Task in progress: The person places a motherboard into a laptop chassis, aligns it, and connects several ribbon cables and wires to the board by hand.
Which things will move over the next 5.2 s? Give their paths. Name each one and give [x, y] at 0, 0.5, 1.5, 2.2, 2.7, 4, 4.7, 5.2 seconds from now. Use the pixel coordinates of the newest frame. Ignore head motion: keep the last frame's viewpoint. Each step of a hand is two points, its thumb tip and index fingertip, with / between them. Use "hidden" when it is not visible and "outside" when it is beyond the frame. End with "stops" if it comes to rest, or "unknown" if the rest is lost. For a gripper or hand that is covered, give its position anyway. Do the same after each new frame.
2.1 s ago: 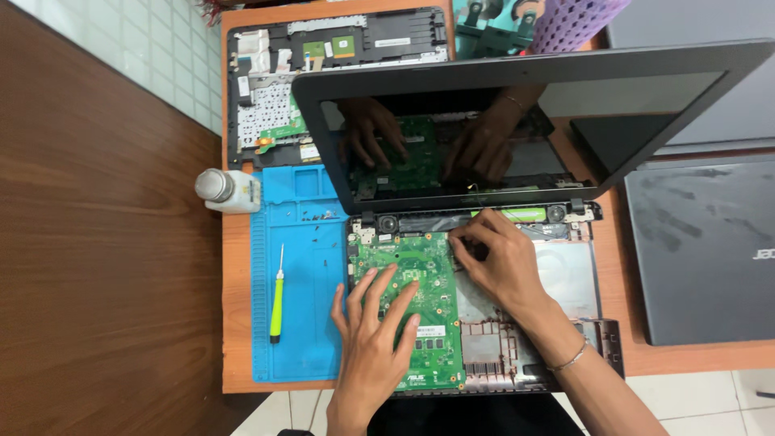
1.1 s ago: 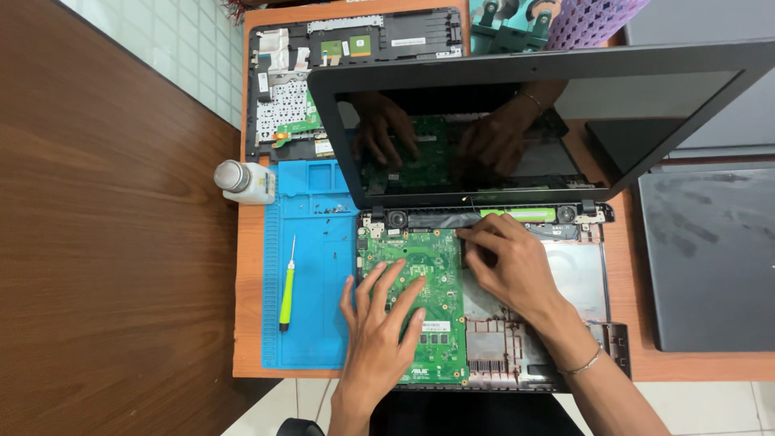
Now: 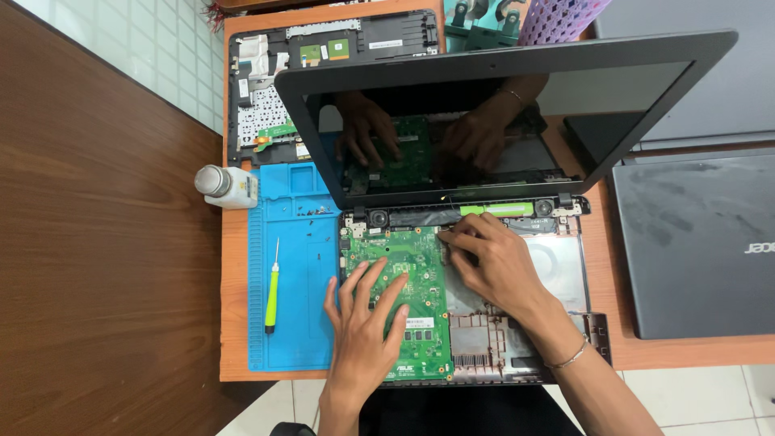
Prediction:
thin black wire: [454, 233] [480, 220] [453, 229] [465, 229] [474, 229] stops
left hand: [404, 311]/[405, 277] [406, 310]/[401, 274] [367, 274]/[359, 241] [367, 243]/[367, 239] stops
right hand: [453, 252]/[443, 237] [491, 225]/[491, 211] [462, 247]/[453, 224] [428, 255]/[422, 237] [400, 262]/[387, 241] stops

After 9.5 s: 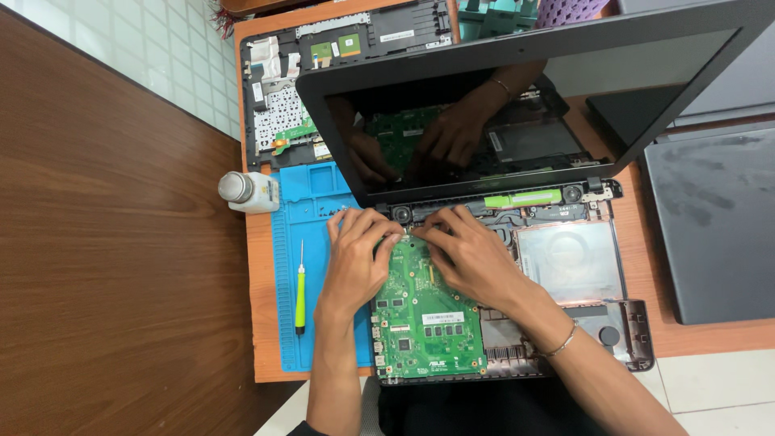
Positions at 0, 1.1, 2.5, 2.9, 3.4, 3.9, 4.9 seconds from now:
left hand: [398, 237]/[399, 237] [395, 237]/[403, 236] [397, 235]/[400, 233] [398, 235]/[401, 235] [405, 252]/[400, 237] [396, 240]/[403, 236] [380, 250]/[396, 237]

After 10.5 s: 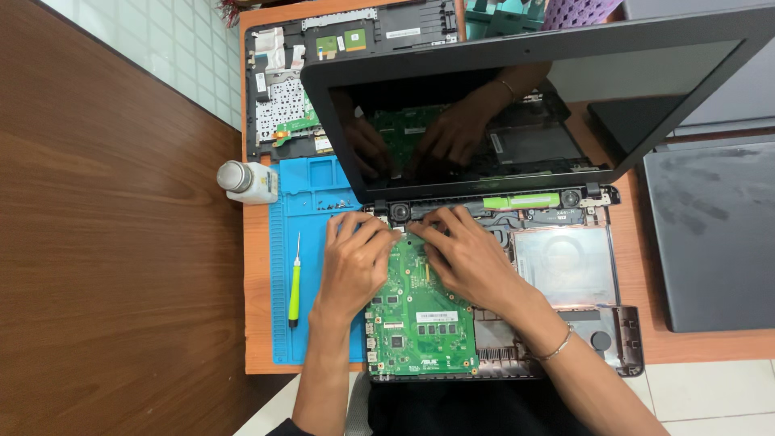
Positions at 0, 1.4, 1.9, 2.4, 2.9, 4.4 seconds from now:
left hand: [389, 242]/[397, 237] [398, 252]/[398, 247] [403, 264]/[402, 248] [400, 262]/[395, 236] [408, 263]/[404, 245] [481, 234]/[477, 222]
right hand: [429, 254]/[413, 228] [431, 256]/[409, 227] [432, 256]/[405, 230] [447, 268]/[412, 238] [498, 260]/[492, 241] [615, 236]/[609, 210]

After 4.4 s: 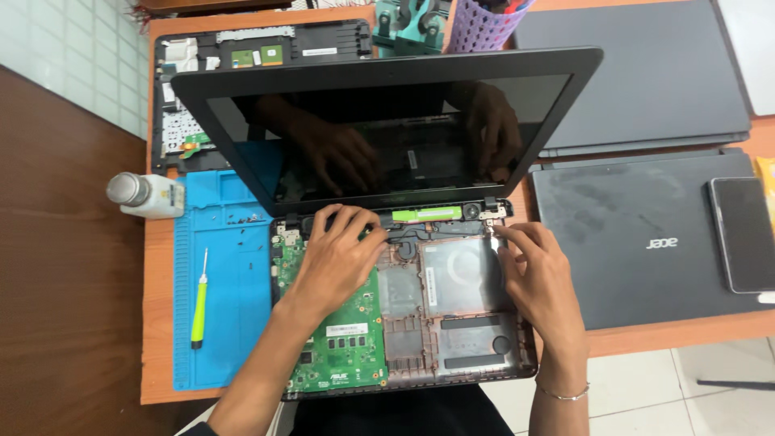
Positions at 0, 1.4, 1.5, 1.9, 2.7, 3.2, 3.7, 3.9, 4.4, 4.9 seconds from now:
thin black wire: [406, 239] [441, 245] [444, 245] [444, 246] [438, 236] [432, 237] [426, 237] [426, 237] [419, 236] [411, 238]
left hand: [383, 250]/[380, 239] [413, 262]/[413, 255] [418, 267]/[417, 259] [419, 268]/[419, 261] [415, 244]/[413, 240] [406, 249]/[406, 243] [401, 251]/[403, 246] [388, 248]/[404, 239] [399, 245]/[403, 234] [388, 249]/[389, 246]
right hand: [501, 250]/[495, 226] [509, 254]/[486, 228] [508, 254]/[485, 230] [505, 261]/[483, 233] [493, 269]/[478, 234] [479, 277]/[468, 238] [467, 276]/[455, 240] [465, 276]/[451, 239] [456, 279]/[439, 243] [452, 275]/[432, 240]

